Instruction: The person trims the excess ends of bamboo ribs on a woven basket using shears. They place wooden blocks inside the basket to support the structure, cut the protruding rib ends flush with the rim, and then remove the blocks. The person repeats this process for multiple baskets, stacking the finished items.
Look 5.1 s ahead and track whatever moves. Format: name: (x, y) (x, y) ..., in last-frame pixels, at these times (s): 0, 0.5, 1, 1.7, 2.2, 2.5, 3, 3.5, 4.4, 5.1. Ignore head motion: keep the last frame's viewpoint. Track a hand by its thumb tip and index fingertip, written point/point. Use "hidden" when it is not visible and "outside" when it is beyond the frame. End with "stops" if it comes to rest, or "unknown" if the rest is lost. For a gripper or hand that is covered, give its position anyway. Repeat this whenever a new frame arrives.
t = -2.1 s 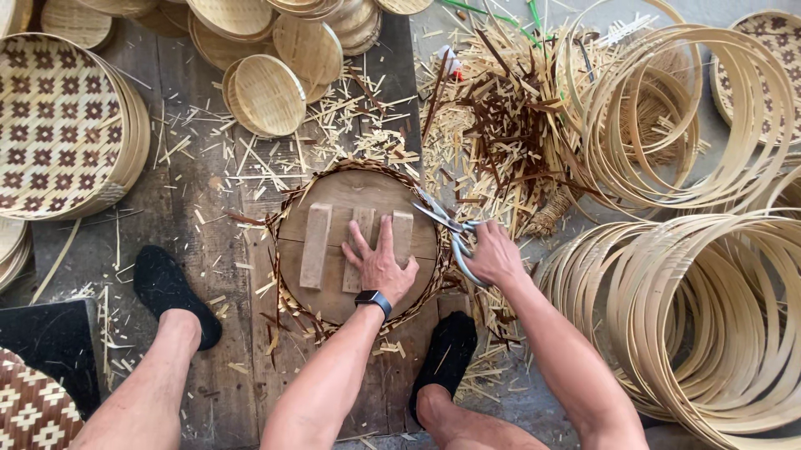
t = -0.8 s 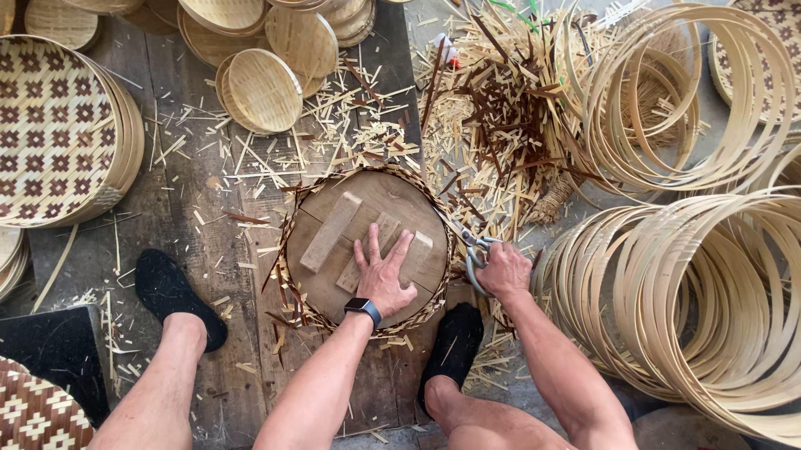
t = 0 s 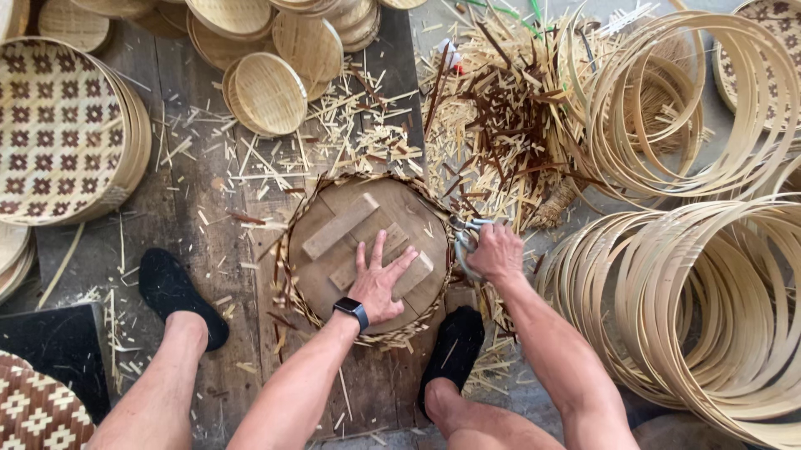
metal shears: (461, 230) (460, 224) (461, 225) (473, 226) (473, 224) (462, 220) (455, 228) (446, 224) (442, 220) (466, 235)
left hand: (395, 306)/(417, 252) (379, 312)/(415, 266) (366, 313)/(408, 281) (385, 305)/(353, 263) (368, 288)/(323, 250) (362, 288)/(323, 245) (430, 267)/(378, 218) (425, 286)/(387, 223) (407, 313)/(411, 242) (384, 319)/(420, 271)
right hand: (476, 241)/(490, 240) (476, 235)/(488, 230) (477, 238)/(490, 228) (484, 234)/(502, 227) (485, 233)/(502, 226) (478, 229)/(491, 223) (469, 235)/(486, 229) (462, 236)/(478, 229) (462, 231)/(477, 215) (476, 241)/(491, 238)

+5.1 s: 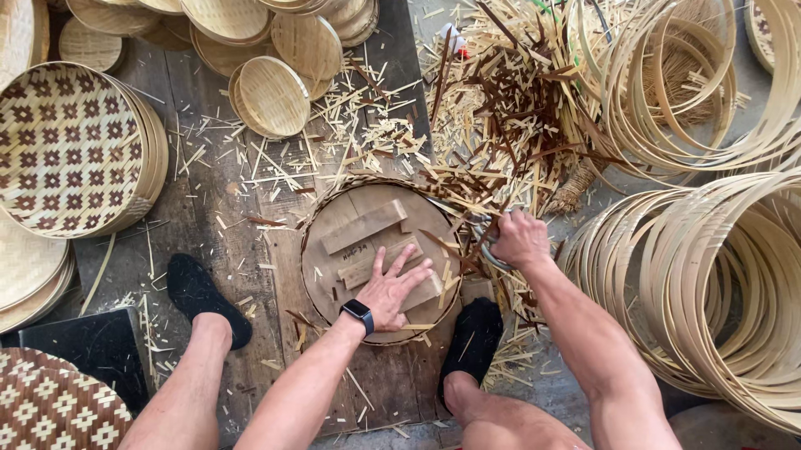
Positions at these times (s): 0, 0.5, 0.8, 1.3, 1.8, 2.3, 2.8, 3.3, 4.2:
metal shears: (478, 228) (472, 224) (457, 220) (480, 213) (476, 245) (477, 252) (488, 249) (475, 228) (456, 212)
left hand: (397, 317)/(430, 268) (385, 320)/(426, 280) (387, 319)/(428, 283) (394, 320)/(425, 292) (424, 309)/(428, 275) (431, 310)/(417, 279) (435, 312)/(418, 285) (407, 328)/(396, 307) (367, 293)/(310, 270)
right hand: (489, 233)/(505, 229) (485, 235)/(498, 230) (465, 228)/(489, 216) (484, 225)/(500, 217) (492, 267)/(506, 268) (485, 270)/(499, 273) (499, 269)/(508, 264) (487, 234)/(506, 233) (474, 222)/(487, 207)

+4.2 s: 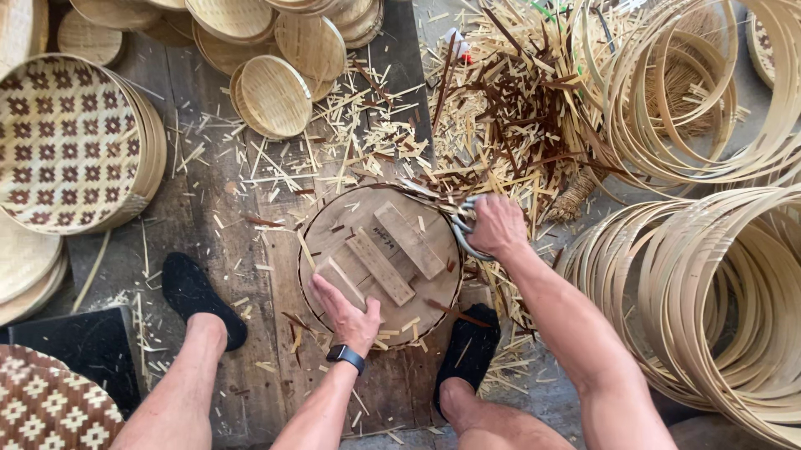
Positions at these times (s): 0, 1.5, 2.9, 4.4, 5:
metal shears: (458, 217) (508, 203) stops
round wooden mold with three blocks: (380, 265) (384, 270) (385, 260) (415, 239) (429, 229)
patterned woven bamboo basket: (380, 265) (384, 270) (385, 260) (387, 217) (295, 205)
left hand: (369, 297)/(312, 274) (415, 191)/(404, 194) (319, 291)/(320, 296) (340, 295)/(331, 244) (157, 202)/(190, 217)
right hand: (477, 228)/(490, 213) (456, 243)/(460, 245) (452, 268)/(458, 260) (415, 274)/(419, 238) (485, 247)/(447, 247)

